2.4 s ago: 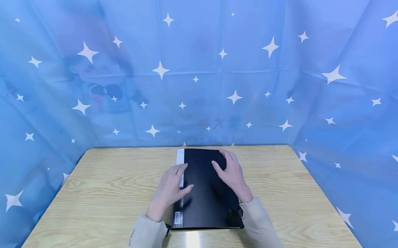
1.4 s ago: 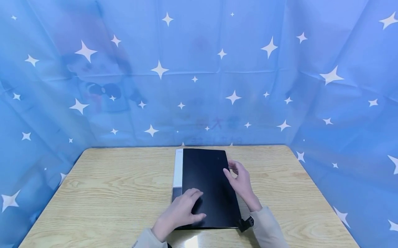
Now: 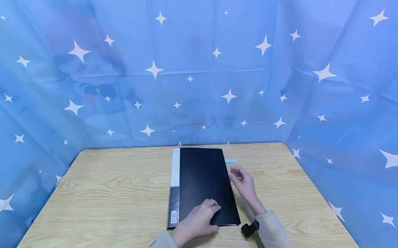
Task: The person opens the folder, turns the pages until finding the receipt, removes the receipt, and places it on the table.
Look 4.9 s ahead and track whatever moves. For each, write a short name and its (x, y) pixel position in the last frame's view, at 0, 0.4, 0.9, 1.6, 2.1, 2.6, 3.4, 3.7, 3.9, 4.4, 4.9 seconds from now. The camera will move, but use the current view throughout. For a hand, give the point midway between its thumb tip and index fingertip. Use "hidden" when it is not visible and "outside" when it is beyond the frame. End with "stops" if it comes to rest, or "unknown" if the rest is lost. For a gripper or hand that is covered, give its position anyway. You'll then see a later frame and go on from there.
black folder: (201, 186) (201, 186) (202, 186) (202, 183) (200, 181) (196, 178) (180, 174) (171, 180) (168, 180) (166, 181) (166, 183)
left hand: (224, 217) (222, 215) (222, 219) (219, 210) (214, 206) (206, 202) (179, 197) (167, 196) (161, 196) (145, 199) (132, 200)
right hand: (235, 172) (236, 172) (237, 170) (237, 171) (232, 179) (225, 182) (224, 185) stops

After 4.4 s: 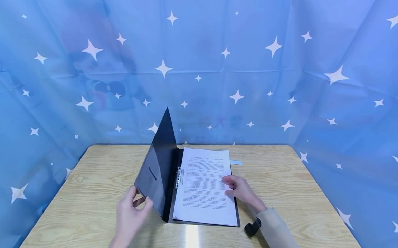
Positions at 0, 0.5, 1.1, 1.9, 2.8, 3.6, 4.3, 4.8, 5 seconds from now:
left hand: (151, 195) (139, 195) (120, 203) (103, 215) (106, 221) (113, 215) stops
right hand: (229, 187) (228, 186) (228, 186) (229, 185) (230, 183) (230, 183) (230, 183) (235, 164) (236, 155)

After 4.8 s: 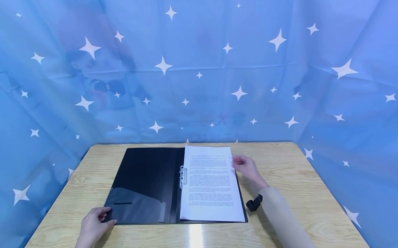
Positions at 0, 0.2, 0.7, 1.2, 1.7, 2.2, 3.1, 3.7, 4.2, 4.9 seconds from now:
right hand: (237, 162) (238, 153) (236, 148) (236, 147) (235, 147) (234, 146) (234, 151) (235, 158) (236, 163) (235, 168)

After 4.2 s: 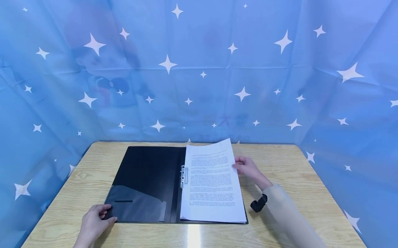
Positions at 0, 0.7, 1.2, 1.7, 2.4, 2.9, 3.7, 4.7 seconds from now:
white printed page: (211, 180) (210, 180) (209, 178) (206, 176) (200, 174) (194, 174) (182, 177) (171, 177)
left hand: (117, 213) (118, 211) (126, 209) (137, 205) (154, 199) (167, 191) (181, 188) (156, 188)
right hand: (238, 164) (237, 169) (231, 166) (226, 162) (212, 157) (201, 154) (181, 156) (177, 156)

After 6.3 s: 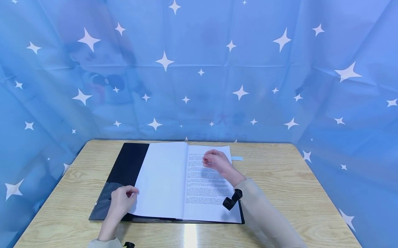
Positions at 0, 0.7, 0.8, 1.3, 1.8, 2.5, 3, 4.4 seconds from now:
right hand: (209, 156) (221, 153) (222, 152) (228, 143) (231, 140) (232, 141) (232, 142) (229, 149)

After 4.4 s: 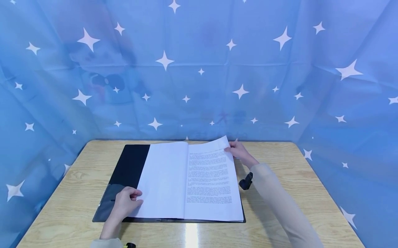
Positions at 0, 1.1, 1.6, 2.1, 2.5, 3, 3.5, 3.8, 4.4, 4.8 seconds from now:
white printed page: (210, 180) (210, 179) (209, 178) (206, 176) (202, 174) (198, 173) (193, 172) (188, 172) (181, 175) (179, 175)
left hand: (145, 199) (146, 199) (147, 197) (150, 194) (158, 189) (167, 186) (174, 182) (180, 183) (177, 188) (171, 188)
right hand: (229, 148) (230, 155) (224, 153) (218, 150) (213, 147) (206, 146) (198, 146) (193, 146) (186, 148) (183, 147)

